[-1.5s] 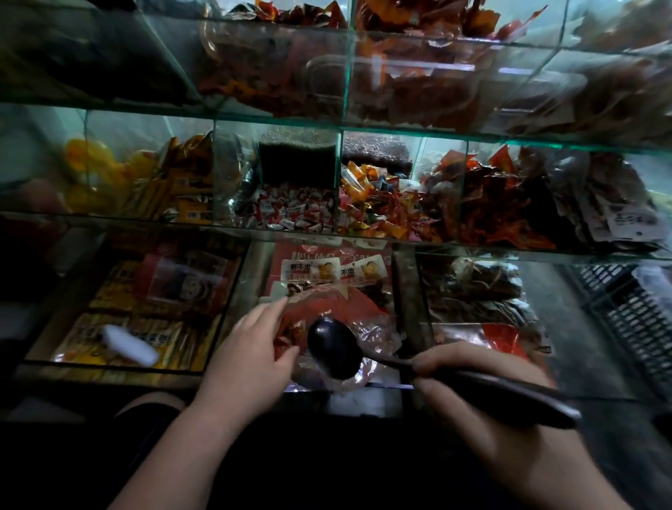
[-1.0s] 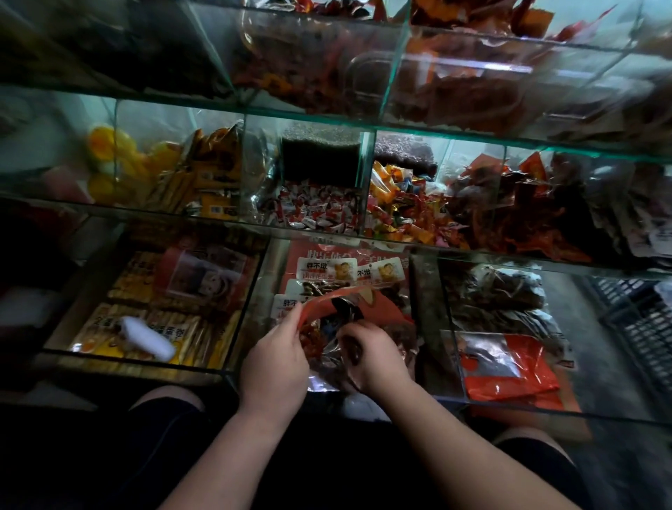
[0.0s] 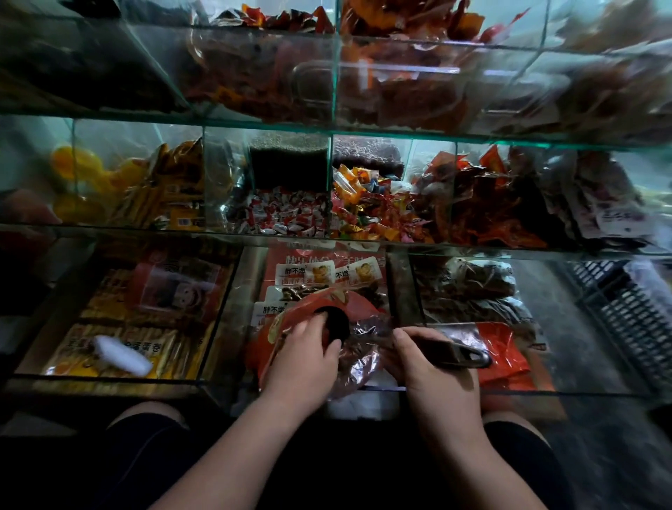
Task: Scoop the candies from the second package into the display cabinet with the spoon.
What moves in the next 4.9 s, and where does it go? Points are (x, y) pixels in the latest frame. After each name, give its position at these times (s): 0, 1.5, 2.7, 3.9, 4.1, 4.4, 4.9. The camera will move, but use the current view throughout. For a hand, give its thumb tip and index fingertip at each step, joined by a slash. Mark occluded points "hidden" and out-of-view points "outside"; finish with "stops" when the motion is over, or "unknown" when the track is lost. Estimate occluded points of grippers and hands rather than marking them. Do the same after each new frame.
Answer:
black ladle spoon: (394, 339) (458, 238) (326, 321) (352, 335) (376, 337) (414, 342) (482, 337)
red and clear candy bag: (331, 342) (356, 334) (323, 324) (316, 332) (320, 336) (351, 342) (351, 342)
scoop of orange wrapped candies: hidden hidden hidden (277, 327) (289, 325) (328, 324) (373, 292)
left hand: (338, 333)/(327, 309) (384, 218)/(387, 193) (273, 319)/(280, 301) (253, 315)/(257, 296) (259, 312)/(251, 283) (330, 328)/(327, 298) (355, 296)/(349, 271)
right hand: (395, 330)/(392, 328) (455, 269)/(452, 250) (317, 335)/(317, 334) (368, 318)/(365, 327) (392, 325)/(395, 327) (421, 343)/(428, 333) (478, 356)/(479, 327)

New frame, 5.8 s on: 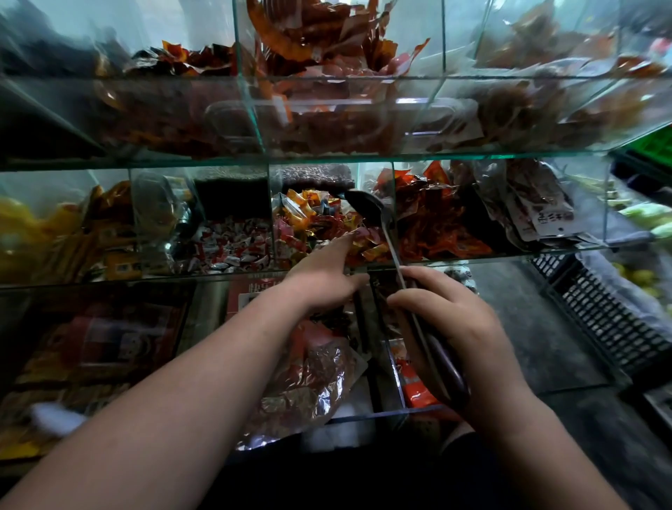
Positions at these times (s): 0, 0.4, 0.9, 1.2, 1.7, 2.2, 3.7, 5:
black ladle spoon: (401, 279) (333, 325) (276, 363) (271, 357) (269, 362) (278, 362) (389, 393) (412, 300)
red and clear candy bag: (304, 379) (304, 379) (267, 379) (267, 366) (277, 363) (265, 374) (285, 389) (285, 389)
left hand: (370, 274)/(358, 228) (308, 316)/(303, 285) (210, 373)/(217, 396) (213, 364)/(229, 361) (218, 357)/(224, 343) (207, 365)/(216, 350) (296, 363)/(281, 334) (303, 239)/(289, 205)

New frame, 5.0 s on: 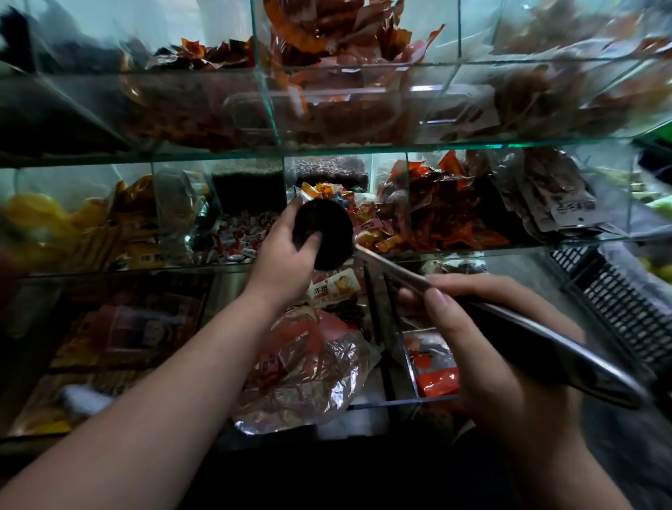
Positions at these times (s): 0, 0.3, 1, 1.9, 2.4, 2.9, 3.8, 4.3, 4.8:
black ladle spoon: (425, 286) (399, 370) (280, 365) (351, 344) (411, 345) (481, 327) (427, 235) (438, 324) (296, 350)
red and clear candy bag: (304, 368) (304, 368) (278, 365) (278, 358) (325, 369) (325, 369) (325, 369) (325, 369) (275, 351)
scoop of pink and white wrapped candies: hidden hidden (252, 368) (250, 347) (299, 337) (351, 303) hidden hidden hidden
left hand: (317, 228)/(304, 195) (265, 344)/(240, 304) (216, 354)/(226, 340) (220, 336)/(209, 306) (305, 333)/(293, 302) (361, 289)/(352, 256) (348, 232)/(340, 224) (286, 314)/(267, 274) (219, 335)/(227, 329)
right hand: (398, 301)/(392, 347) (396, 371)/(389, 420) (282, 362)/(276, 372) (375, 328)/(369, 334) (411, 347)/(415, 334) (485, 337)/(483, 310) (422, 243)/(422, 240) (422, 348)/(428, 353) (291, 366)/(286, 363)

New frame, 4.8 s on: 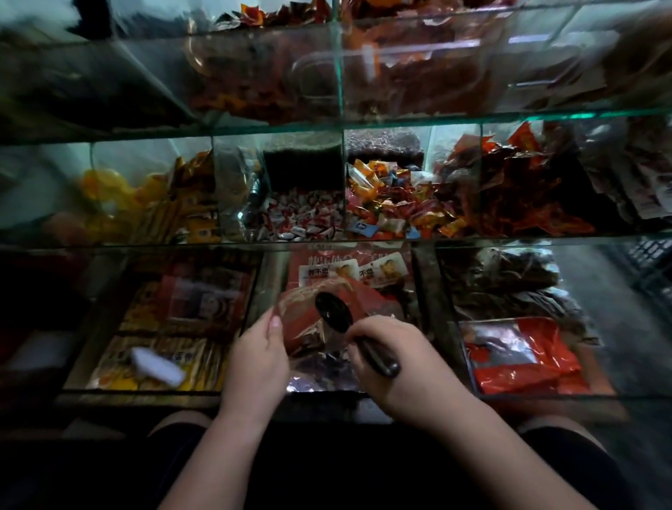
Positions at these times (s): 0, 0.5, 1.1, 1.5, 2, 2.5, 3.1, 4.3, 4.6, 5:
black ladle spoon: (355, 334) (331, 319) (366, 323) (423, 295) (387, 307) (314, 336) (361, 333) (551, 231) (529, 210) (520, 209)
red and clear candy bag: (331, 333) (339, 332) (332, 311) (316, 302) (331, 310) (321, 343) (325, 331) (380, 338) stops
scoop of white and green wrapped candies: hidden hidden hidden (312, 293) (331, 316) (310, 325) (290, 333) (429, 191) (423, 175) hidden
left hand: (274, 313)/(280, 308) (282, 324)/(301, 313) (274, 311)/(297, 331) (262, 306)/(266, 294) (271, 330)/(269, 301) (255, 353)/(255, 321) (255, 326)/(252, 294) (413, 207)/(397, 175) (406, 197)/(400, 160) (403, 202)/(409, 181)
right hand: (350, 350)/(345, 347) (331, 319)/(327, 324) (370, 310)/(366, 316) (456, 284)/(446, 288) (388, 307)/(386, 297) (314, 342)/(309, 340) (364, 327)/(360, 325) (555, 227)/(564, 219) (518, 204)/(524, 195) (517, 232)/(519, 224)

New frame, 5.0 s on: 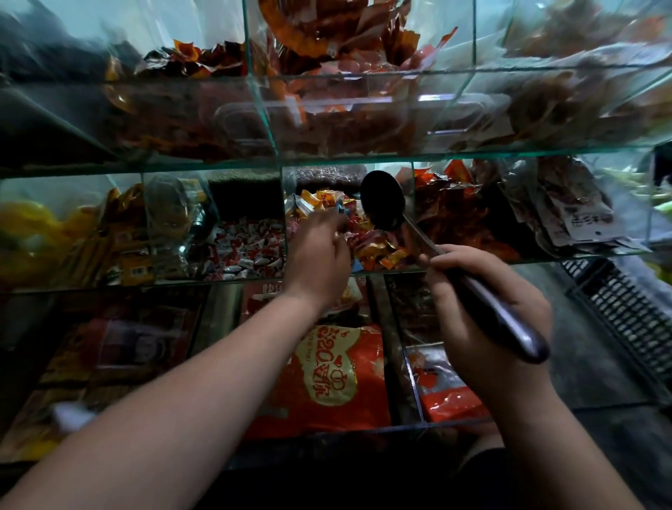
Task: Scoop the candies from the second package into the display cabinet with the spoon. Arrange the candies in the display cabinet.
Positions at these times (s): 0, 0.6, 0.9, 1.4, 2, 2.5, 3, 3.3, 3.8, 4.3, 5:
black ladle spoon: (436, 252) (475, 349) (466, 342) (359, 340) hidden hidden hidden hidden hidden hidden hidden
red and clear candy bag: (320, 379) (307, 369) (297, 372) (291, 372) (301, 383) (304, 372) stops
clear plastic lid: (362, 122) (362, 122) (362, 122) (362, 122) (362, 122) (362, 122) (362, 122) (369, 117) (361, 118) (364, 115) (350, 218)
left hand: (341, 238)/(347, 217) (379, 405)/(398, 380) (337, 365)/(337, 360) (284, 374)/(282, 378) (293, 341)/(295, 357) (283, 196)/(280, 204) (302, 91)/(307, 86) (338, 87)/(335, 51) (361, 69)/(337, 80) (356, 93)/(339, 66) (308, 283)/(314, 262)
right hand: (435, 274)/(435, 266) (503, 351)/(499, 346) (485, 341)/(480, 337) (366, 319)/(347, 328) (348, 342)/(350, 332) (330, 203)/(342, 205) (409, 122)/(421, 103) (392, 114)/(404, 86) (385, 95)/(385, 97) (410, 113)/(398, 100) (389, 261)/(401, 241)

